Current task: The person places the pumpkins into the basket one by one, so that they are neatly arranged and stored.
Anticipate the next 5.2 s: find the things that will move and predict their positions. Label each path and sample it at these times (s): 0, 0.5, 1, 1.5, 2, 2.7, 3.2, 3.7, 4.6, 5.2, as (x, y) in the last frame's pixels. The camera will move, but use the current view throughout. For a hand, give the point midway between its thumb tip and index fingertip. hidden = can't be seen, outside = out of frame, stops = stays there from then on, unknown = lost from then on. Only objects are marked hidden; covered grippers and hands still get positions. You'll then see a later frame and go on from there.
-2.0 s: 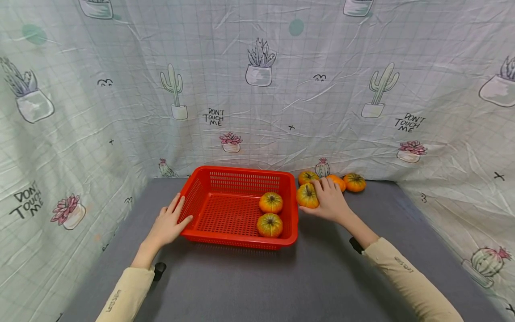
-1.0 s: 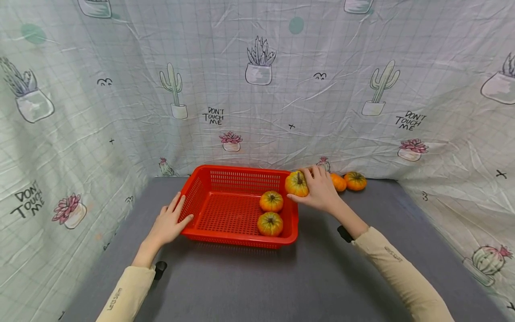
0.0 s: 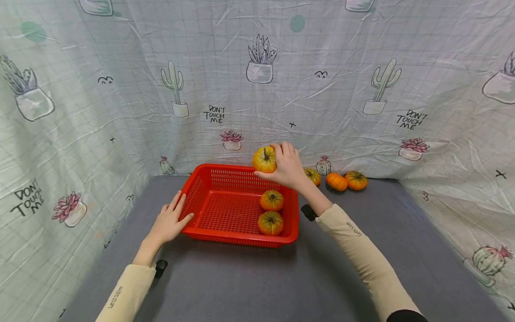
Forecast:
small orange-yellow pumpkin: (266, 160) (250, 157) (241, 169) (246, 179) (247, 185) (250, 190) (249, 191) (249, 197) stops
right hand: (261, 160) (245, 157) (238, 167) (243, 177) (244, 184) (247, 189) (245, 187) (245, 188) (247, 183) (260, 180)

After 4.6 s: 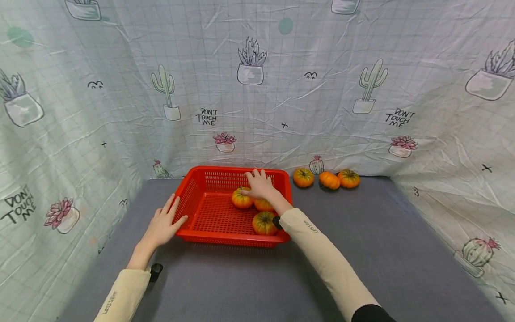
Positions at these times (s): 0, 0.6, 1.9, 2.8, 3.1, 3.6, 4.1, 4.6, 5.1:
right hand: (240, 184) (252, 180) (317, 195) (356, 187) (358, 183) (353, 179) stops

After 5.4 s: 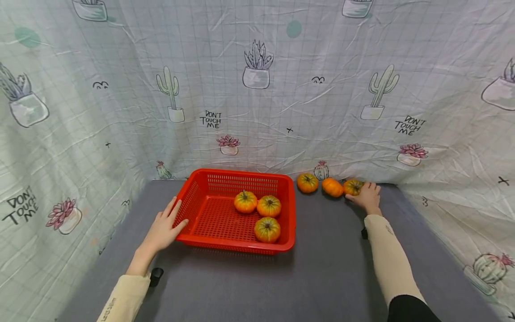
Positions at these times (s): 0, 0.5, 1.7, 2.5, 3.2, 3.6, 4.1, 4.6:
small orange-green pumpkin: (353, 189) (353, 190) (348, 188) (323, 189) (307, 193) (297, 194) (286, 193) (272, 176)
right hand: (357, 191) (356, 193) (346, 187) (321, 189) (304, 194) (293, 194) (282, 193) (267, 175)

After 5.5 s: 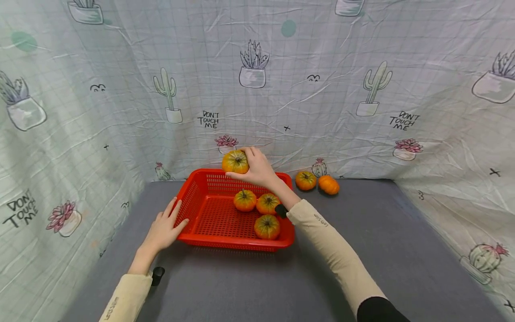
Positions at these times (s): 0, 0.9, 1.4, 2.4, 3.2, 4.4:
small orange-green pumpkin: (236, 163) (225, 181) (225, 191) (232, 213) (241, 220) (241, 220)
right hand: (231, 163) (222, 180) (221, 190) (228, 212) (237, 219) (253, 217)

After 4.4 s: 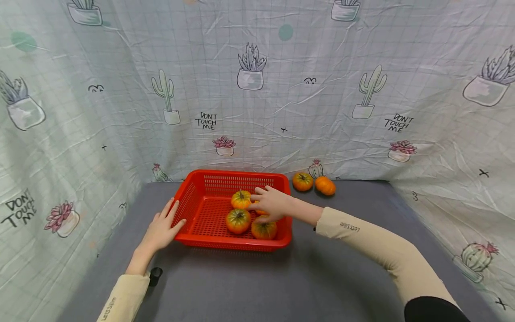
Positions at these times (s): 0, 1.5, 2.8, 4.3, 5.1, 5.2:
right hand: (250, 218) (311, 204) (325, 188) (326, 190) stops

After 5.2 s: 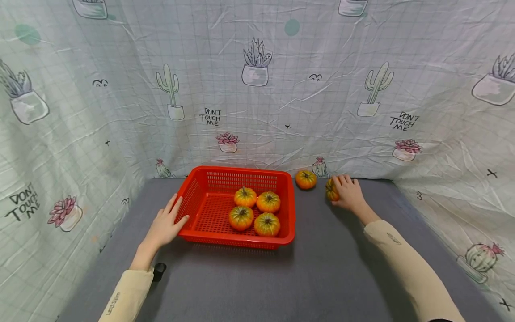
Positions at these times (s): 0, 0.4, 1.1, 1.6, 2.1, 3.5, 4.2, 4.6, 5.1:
small orange-yellow pumpkin: (333, 190) (323, 191) (307, 196) (304, 196) (297, 195) (254, 168) (234, 167) (229, 176) (226, 185)
right hand: (331, 190) (320, 192) (303, 197) (299, 195) (292, 196) (248, 168) (229, 165) (223, 174) (220, 183)

